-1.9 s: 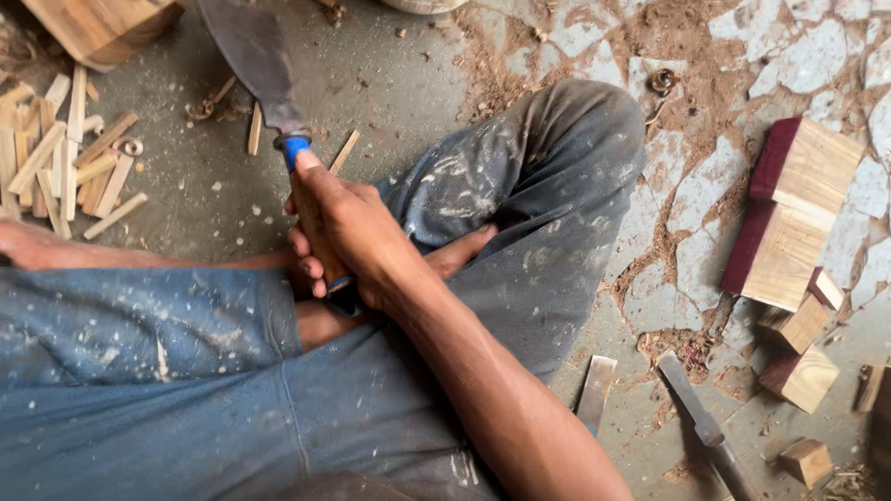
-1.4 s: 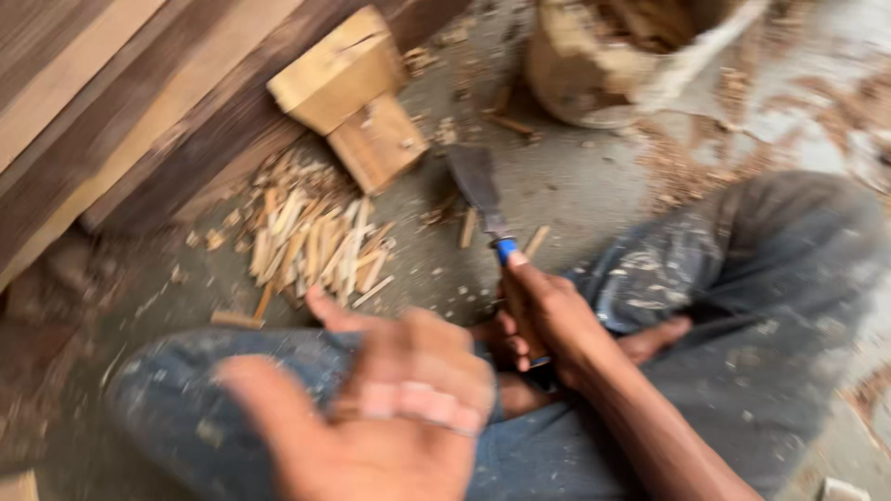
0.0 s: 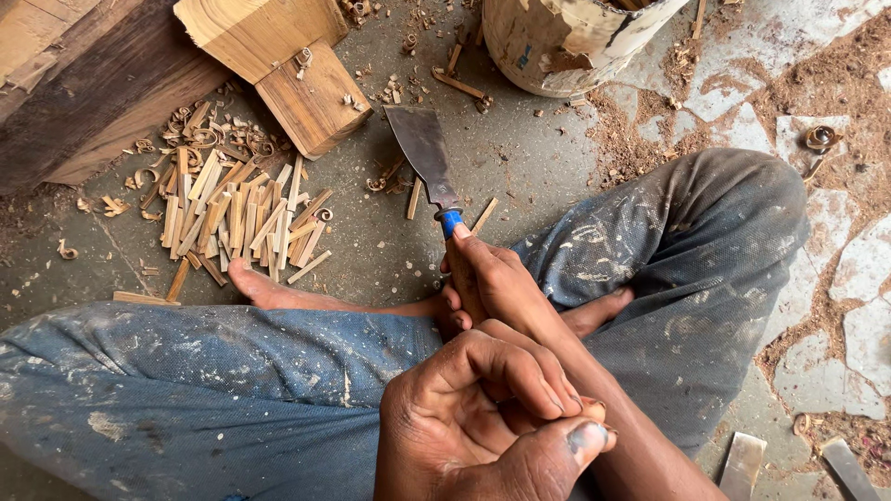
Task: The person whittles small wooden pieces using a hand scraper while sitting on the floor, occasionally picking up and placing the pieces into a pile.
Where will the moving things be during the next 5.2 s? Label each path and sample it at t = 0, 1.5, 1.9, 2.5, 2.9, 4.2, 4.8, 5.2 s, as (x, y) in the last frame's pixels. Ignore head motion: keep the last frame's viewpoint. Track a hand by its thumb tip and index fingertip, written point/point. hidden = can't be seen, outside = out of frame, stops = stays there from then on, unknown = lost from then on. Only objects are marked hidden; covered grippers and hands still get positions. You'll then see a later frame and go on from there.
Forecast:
hand scraper with blue collar and wooden handle: (448, 212) (517, 335) (519, 332) (519, 332) (519, 332) (519, 332) (519, 332) (539, 318)
left hand: (585, 432)/(544, 411) (525, 445)/(506, 444) (575, 461)/(525, 435) (570, 466)/(523, 446) (586, 407)/(541, 395) (558, 422)/(557, 429) (173, 154)/(175, 157) (227, 171)/(236, 172)
right hand: (456, 230)/(443, 268) (544, 383)/(564, 391) (649, 419)/(618, 411) (618, 442)/(606, 436) (594, 393)/(618, 392) (753, 482)/(725, 494) (609, 357)/(588, 354) (546, 336)/(562, 301)

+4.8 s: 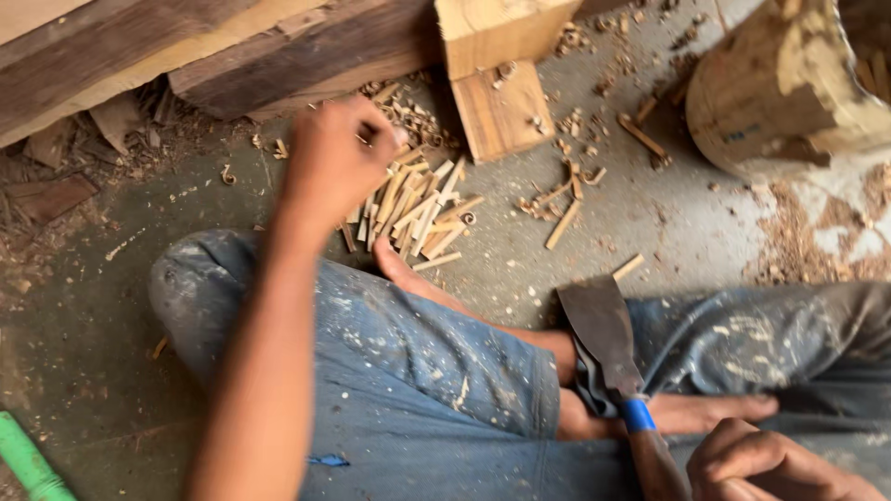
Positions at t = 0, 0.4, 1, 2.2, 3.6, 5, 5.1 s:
hand scraper with blue collar and wooden handle: (633, 402) (650, 400) (677, 357) (642, 319) stops
small flat wooden stick: hidden hidden hidden hidden hidden (420, 105) (385, 117)
left hand: (394, 135)/(393, 139) (409, 157)/(419, 162) (439, 172)/(434, 173) (364, 98)/(361, 88) (357, 171)/(373, 166) (424, 114)/(420, 101) (393, 143)/(395, 135)
right hand: (744, 481)/(715, 466) (646, 419)/(673, 389) (700, 413)/(672, 353) (648, 360)/(618, 342) (651, 367)/(633, 351) stops

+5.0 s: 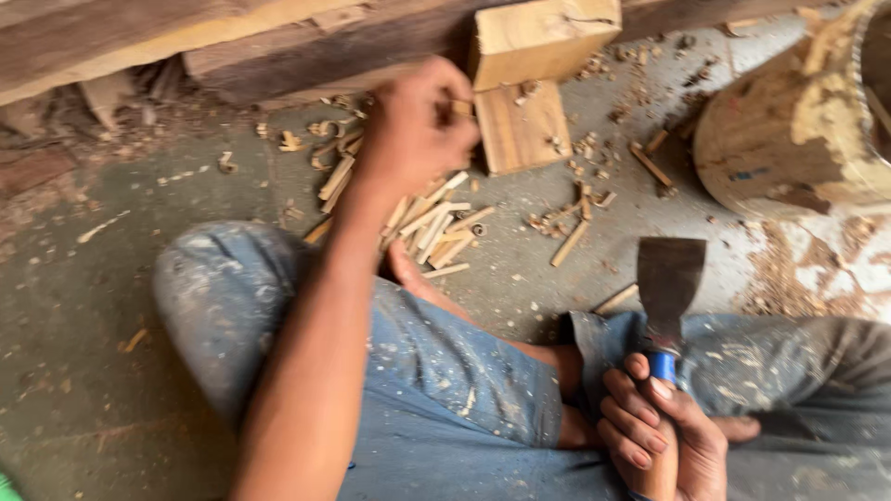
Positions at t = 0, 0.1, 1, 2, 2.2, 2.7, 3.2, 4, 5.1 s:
small flat wooden stick: (459, 107) (419, 113) (531, 152) (547, 124) (493, 115) (507, 45) (514, 98) (458, 105) (501, 117)
left hand: (461, 117)/(461, 103) (422, 141)/(426, 133) (519, 162)/(511, 157) (543, 135)/(533, 145) (480, 131)/(478, 136) (514, 35)/(507, 49) (510, 102)/(501, 74) (460, 100)/(458, 87) (499, 104)/(496, 109)

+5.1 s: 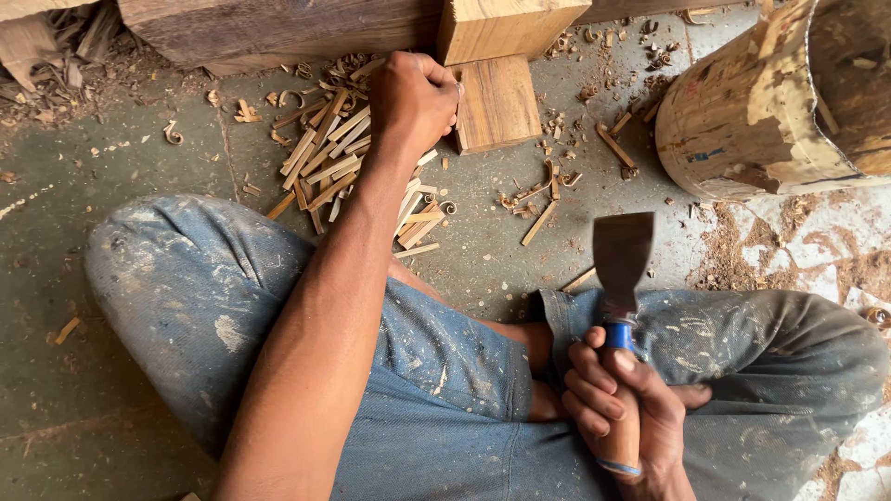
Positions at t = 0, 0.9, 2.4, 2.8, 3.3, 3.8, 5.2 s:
hand scraper with blue collar and wooden handle: (618, 323) (532, 254) stops
small flat wooden stick: (458, 97) hidden (494, 103) (480, 86) (484, 84) (484, 81) (450, 85)
left hand: (455, 84)/(452, 90) (459, 99)/(447, 97) (488, 96)/(498, 95) (467, 68)/(489, 75) (468, 69)/(489, 75) (455, 60)/(460, 56) (454, 109)/(444, 117)
right hand: (625, 357)/(598, 341) (530, 306)/(518, 299) (530, 306)/(507, 295) (532, 308)/(508, 296) (531, 309)/(507, 297) (533, 310)/(509, 297) (537, 307)/(517, 295)

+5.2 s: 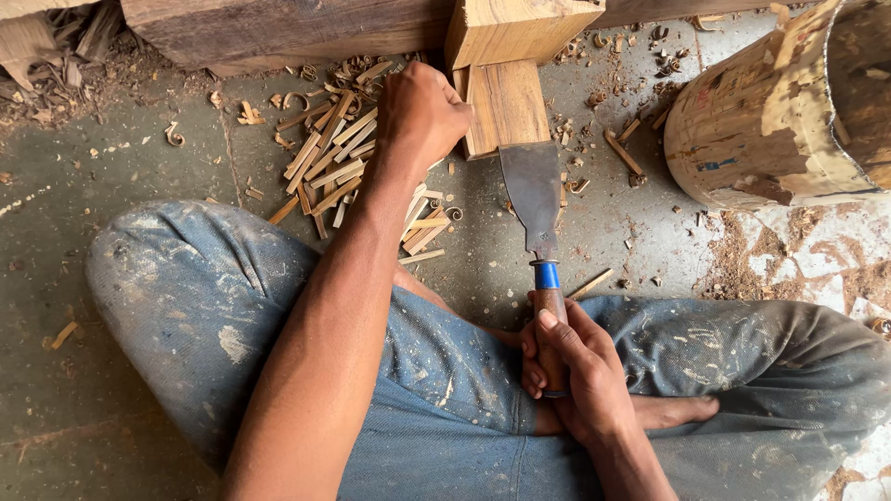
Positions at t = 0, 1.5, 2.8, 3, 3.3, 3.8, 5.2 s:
hand scraper with blue collar and wooden handle: (544, 263) (492, 238) (533, 255) (531, 255) (523, 256) (494, 241) (579, 251)
small flat wooden stick: (461, 89) (460, 94) hidden hidden (467, 115) (460, 96) (536, 93)
left hand: (464, 114)/(454, 121) (474, 156)/(444, 171) (478, 97)/(471, 101) (471, 102)/(468, 103) (464, 101)/(464, 102) (469, 165)/(438, 182) (540, 115)/(535, 112)
right hand: (548, 316)/(527, 303) (496, 254)/(479, 260) (540, 292)/(517, 305) (538, 291)/(517, 277) (528, 290)/(507, 290) (500, 264)/(485, 260) (592, 288)/(564, 294)

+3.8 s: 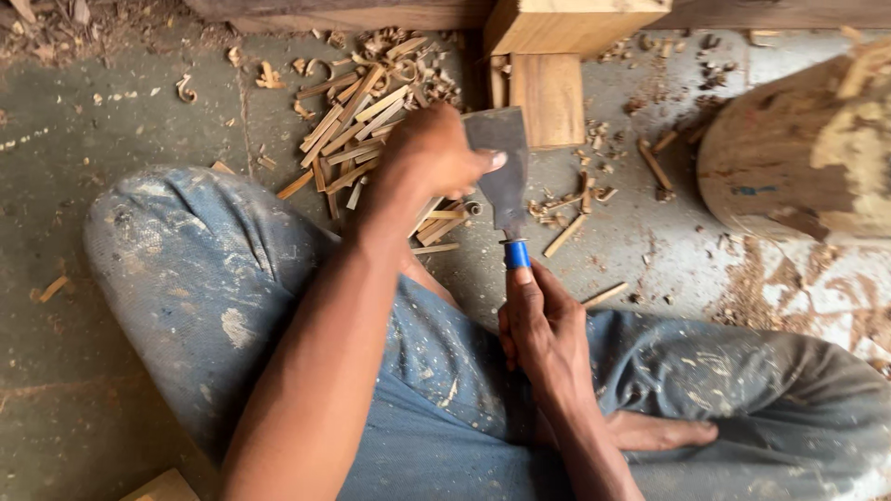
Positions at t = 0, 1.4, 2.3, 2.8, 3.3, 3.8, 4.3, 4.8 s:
hand scraper with blue collar and wooden handle: (515, 242) (603, 262) (624, 271) (614, 261) stops
small flat wooden stick: (497, 84) (585, 90) hidden hidden hidden hidden hidden hidden
left hand: (497, 158)/(461, 172) (583, 114)/(576, 110) (453, 125)/(424, 112) (417, 107)/(421, 112) (395, 124)/(416, 139) (409, 149)/(419, 152) (405, 141)/(411, 152) (424, 157)/(433, 163)
right hand: (521, 269)/(502, 261) (612, 303)/(580, 305) (625, 309)/(594, 299) (615, 304)/(589, 282) stops

